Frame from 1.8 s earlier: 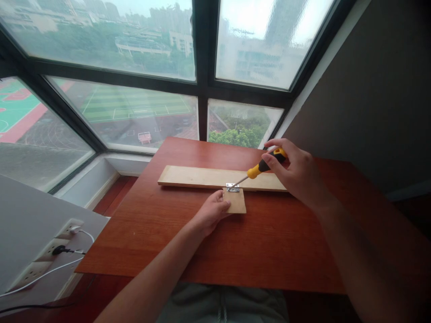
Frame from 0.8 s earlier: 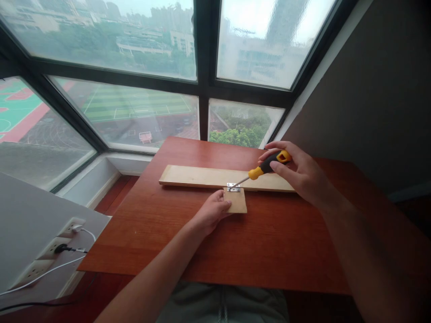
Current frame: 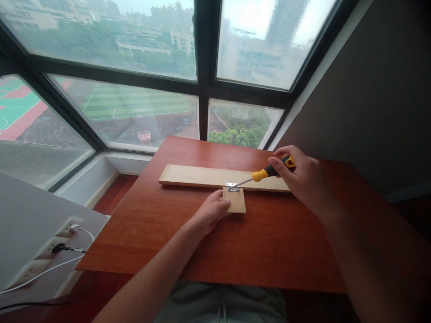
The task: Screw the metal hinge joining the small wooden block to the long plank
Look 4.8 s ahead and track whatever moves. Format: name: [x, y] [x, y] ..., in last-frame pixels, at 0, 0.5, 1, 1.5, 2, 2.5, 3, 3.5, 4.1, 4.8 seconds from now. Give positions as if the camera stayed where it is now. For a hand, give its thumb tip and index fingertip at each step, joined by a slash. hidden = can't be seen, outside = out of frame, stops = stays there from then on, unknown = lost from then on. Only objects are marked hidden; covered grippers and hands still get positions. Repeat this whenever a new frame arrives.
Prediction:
yellow and black screwdriver: [263, 174] [263, 174] [260, 172] [254, 169] [257, 170] [260, 173] [256, 172] [251, 172] [245, 169] [243, 169]
right hand: [272, 160]/[275, 158] [273, 163]/[274, 154] [272, 173]/[268, 151] [258, 161]/[258, 151] [261, 159]/[265, 155] [265, 160]/[269, 151] [261, 165]/[263, 150] [252, 167]/[250, 148] [246, 162]/[243, 145] [246, 166]/[235, 145]

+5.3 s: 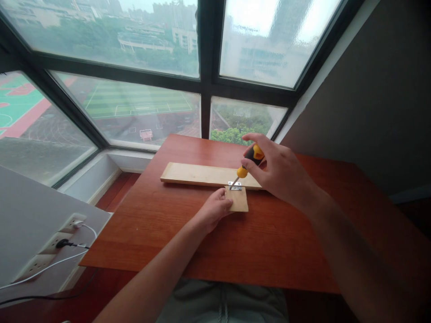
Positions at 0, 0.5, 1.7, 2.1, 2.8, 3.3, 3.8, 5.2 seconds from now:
yellow and black screwdriver: [246, 167] [254, 166] [258, 170] [259, 171] [258, 172] [260, 172] [259, 172] [252, 167]
right hand: [247, 160]/[242, 140] [262, 163]/[254, 141] [261, 159]/[263, 147] [267, 162]/[264, 150] [267, 168]/[261, 148] [263, 162]/[269, 148] [269, 171]/[266, 148] [257, 161]/[253, 141]

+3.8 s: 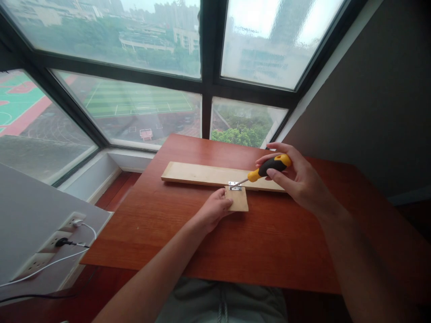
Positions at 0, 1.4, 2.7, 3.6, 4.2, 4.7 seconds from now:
yellow and black screwdriver: [260, 172] [253, 168] [244, 164] [247, 166] stops
right hand: [269, 172]/[267, 148] [258, 161]/[254, 142] [241, 156]/[246, 139] [242, 157]/[248, 144] [245, 159]/[252, 148] [242, 162]/[249, 140]

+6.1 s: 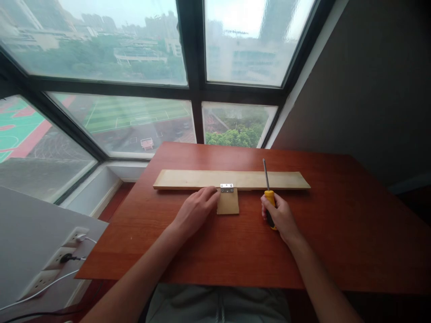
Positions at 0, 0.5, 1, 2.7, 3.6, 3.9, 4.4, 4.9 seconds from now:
yellow and black screwdriver: [269, 195] [268, 195] [267, 196] hidden [285, 177] stops
small wooden block: [228, 202] [227, 188] [226, 177] [233, 196] [258, 177] stops
long wooden plank: [231, 179] [231, 179] [231, 179] [237, 175] [260, 161] stops
left hand: [213, 203]/[222, 197] [216, 190]/[222, 179] [221, 169]/[218, 170] [208, 189]/[215, 176] [234, 174]/[240, 162] [235, 174]/[240, 162] [235, 174]/[239, 161] [233, 185]/[235, 183]

